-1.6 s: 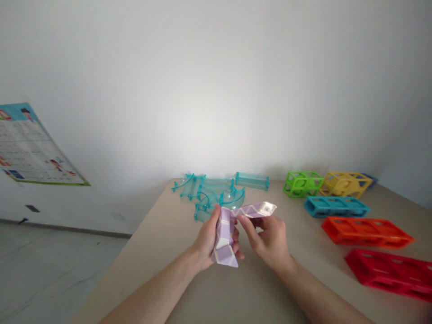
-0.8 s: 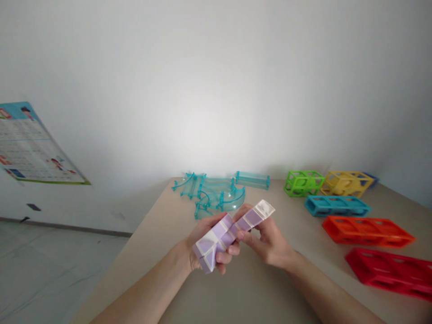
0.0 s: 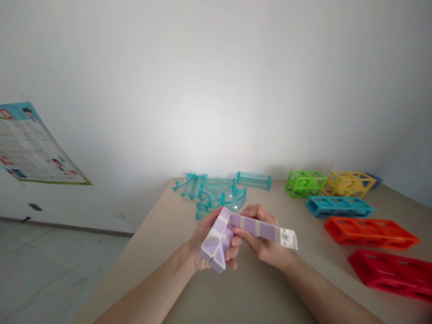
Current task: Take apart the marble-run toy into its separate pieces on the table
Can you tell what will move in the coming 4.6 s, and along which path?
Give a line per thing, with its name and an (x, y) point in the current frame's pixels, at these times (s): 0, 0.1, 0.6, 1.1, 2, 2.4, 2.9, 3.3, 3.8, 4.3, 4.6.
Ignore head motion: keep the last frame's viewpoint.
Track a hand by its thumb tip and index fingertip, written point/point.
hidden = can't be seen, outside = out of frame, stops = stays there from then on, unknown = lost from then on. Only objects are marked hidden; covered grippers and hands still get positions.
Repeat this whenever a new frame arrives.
purple and white snake puzzle: (233, 234) (233, 234) (230, 232) (226, 230) (225, 230) (228, 230) (221, 228) (215, 218) stops
left hand: (223, 205)/(240, 230) (223, 205)/(241, 230) (218, 202)/(238, 223) (215, 201)/(232, 215) (213, 200)/(225, 207) (217, 200)/(231, 213) (206, 196)/(223, 209) (199, 191)/(220, 200) (195, 191)/(219, 203) (200, 193)/(219, 206) (200, 192)/(220, 207)
right hand: (237, 228)/(244, 221) (238, 229)/(244, 221) (238, 228)/(233, 214) (233, 222)/(231, 212) (233, 225)/(228, 210) (236, 226)/(236, 220) (234, 231)/(224, 220) (233, 230)/(225, 218) (230, 241)/(225, 230) (229, 236)/(227, 228) (228, 235)/(228, 229)

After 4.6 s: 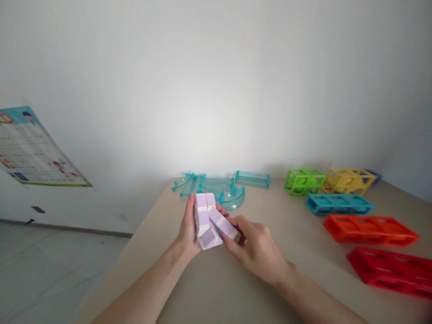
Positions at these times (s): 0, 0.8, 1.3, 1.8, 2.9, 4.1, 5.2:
purple and white snake puzzle: (211, 221) (210, 223) (207, 231) (209, 229) (208, 222) (210, 228) (231, 219)
left hand: (196, 192)/(216, 207) (199, 192)/(216, 211) (202, 194)/(221, 208) (201, 195)/(221, 209) (196, 195)/(209, 205) (209, 199)/(221, 214) (227, 213)/(225, 195)
right hand: (225, 235)/(225, 229) (226, 244)/(226, 246) (226, 250)/(231, 254) (225, 243)/(226, 252) (227, 236)/(220, 222) (229, 247)/(214, 240) (240, 211)/(237, 212)

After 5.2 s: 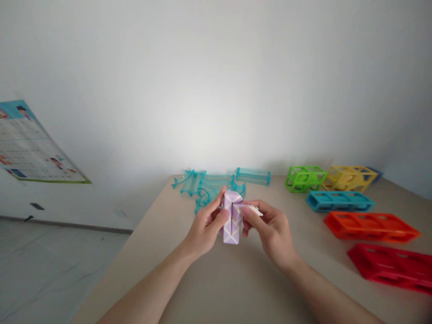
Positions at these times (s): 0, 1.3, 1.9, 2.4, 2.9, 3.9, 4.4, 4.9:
purple and white snake puzzle: (233, 216) (225, 214) (228, 215) (231, 220) (231, 219) (226, 234) (220, 204) (225, 209)
left hand: (229, 210)/(227, 191) (236, 221)/(230, 198) (235, 223)/(228, 197) (234, 216)/(229, 196) (232, 221)/(229, 191) (225, 213)/(242, 227) (222, 205)/(213, 185) (225, 209)/(220, 188)
right hand: (242, 208)/(239, 209) (237, 209)/(236, 220) (238, 216)/(235, 215) (241, 214)/(236, 212) (244, 213)/(236, 207) (241, 222)/(230, 214) (238, 206)/(236, 199) (235, 213)/(230, 208)

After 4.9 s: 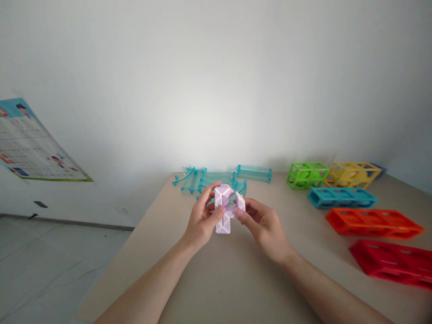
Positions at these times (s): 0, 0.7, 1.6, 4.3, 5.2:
purple and white snake puzzle: (225, 206) (228, 220) (224, 211) (215, 206) (213, 207)
left hand: (226, 205)/(221, 184) (237, 228)/(228, 189) (230, 212)/(218, 187) unknown
right hand: (236, 210)/(230, 205) (239, 207)/(235, 209) (232, 215)/(233, 215) (231, 220)/(227, 216) (227, 224)/(222, 212)

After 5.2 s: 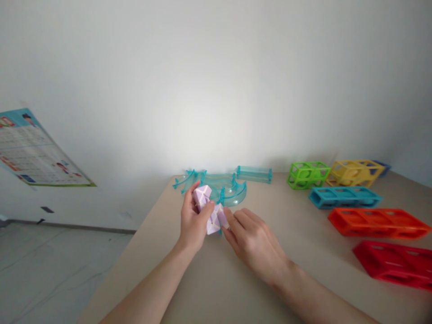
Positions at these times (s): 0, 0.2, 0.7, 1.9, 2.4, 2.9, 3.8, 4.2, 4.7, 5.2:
purple and white snake puzzle: (211, 210) (207, 207) (212, 209) (216, 202) (223, 211) (223, 204) (226, 209) (227, 213) (226, 231) (223, 197)
left hand: (215, 200)/(201, 184) (209, 194)/(198, 183) (211, 196)/(204, 182) (222, 202)/(221, 197) (222, 204)/(229, 207) (221, 206)/(228, 196) (221, 202)/(232, 200) (220, 202)/(235, 212) (228, 210)/(241, 216) (229, 211)/(216, 184)
right hand: (225, 227)/(220, 214) (220, 228)/(216, 212) (221, 226)/(221, 225) (227, 222)/(223, 218) (235, 222)/(220, 212) (233, 224)/(222, 212) (230, 227)/(222, 213) (235, 225)/(220, 216) (233, 232)/(219, 221) (235, 211)/(232, 196)

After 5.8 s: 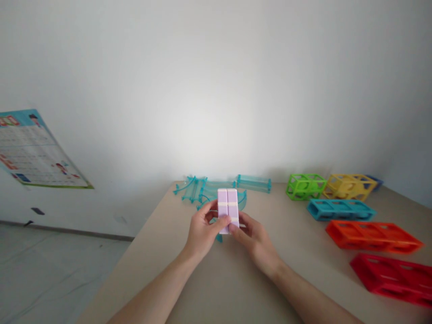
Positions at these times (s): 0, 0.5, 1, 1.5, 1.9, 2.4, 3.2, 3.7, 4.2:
purple and white snake puzzle: (228, 210) (235, 209) (270, 198) (278, 191) (279, 191) (219, 210) (161, 213) (159, 224) (158, 226)
left hand: (229, 216)/(224, 201) (231, 218)/(231, 203) (232, 221)/(235, 210) (227, 220)/(229, 209) (211, 206)/(210, 202) (224, 216)/(222, 204) (163, 217)/(154, 212) (172, 257)/(166, 236) (222, 208)/(224, 199)
right hand: (230, 224)/(225, 209) (235, 221)/(234, 201) (259, 204)/(266, 189) (279, 201)/(280, 189) (276, 193)/(278, 189) (230, 225)/(226, 210) (248, 220)/(243, 209) (250, 219)/(245, 208) (244, 214)/(234, 202)

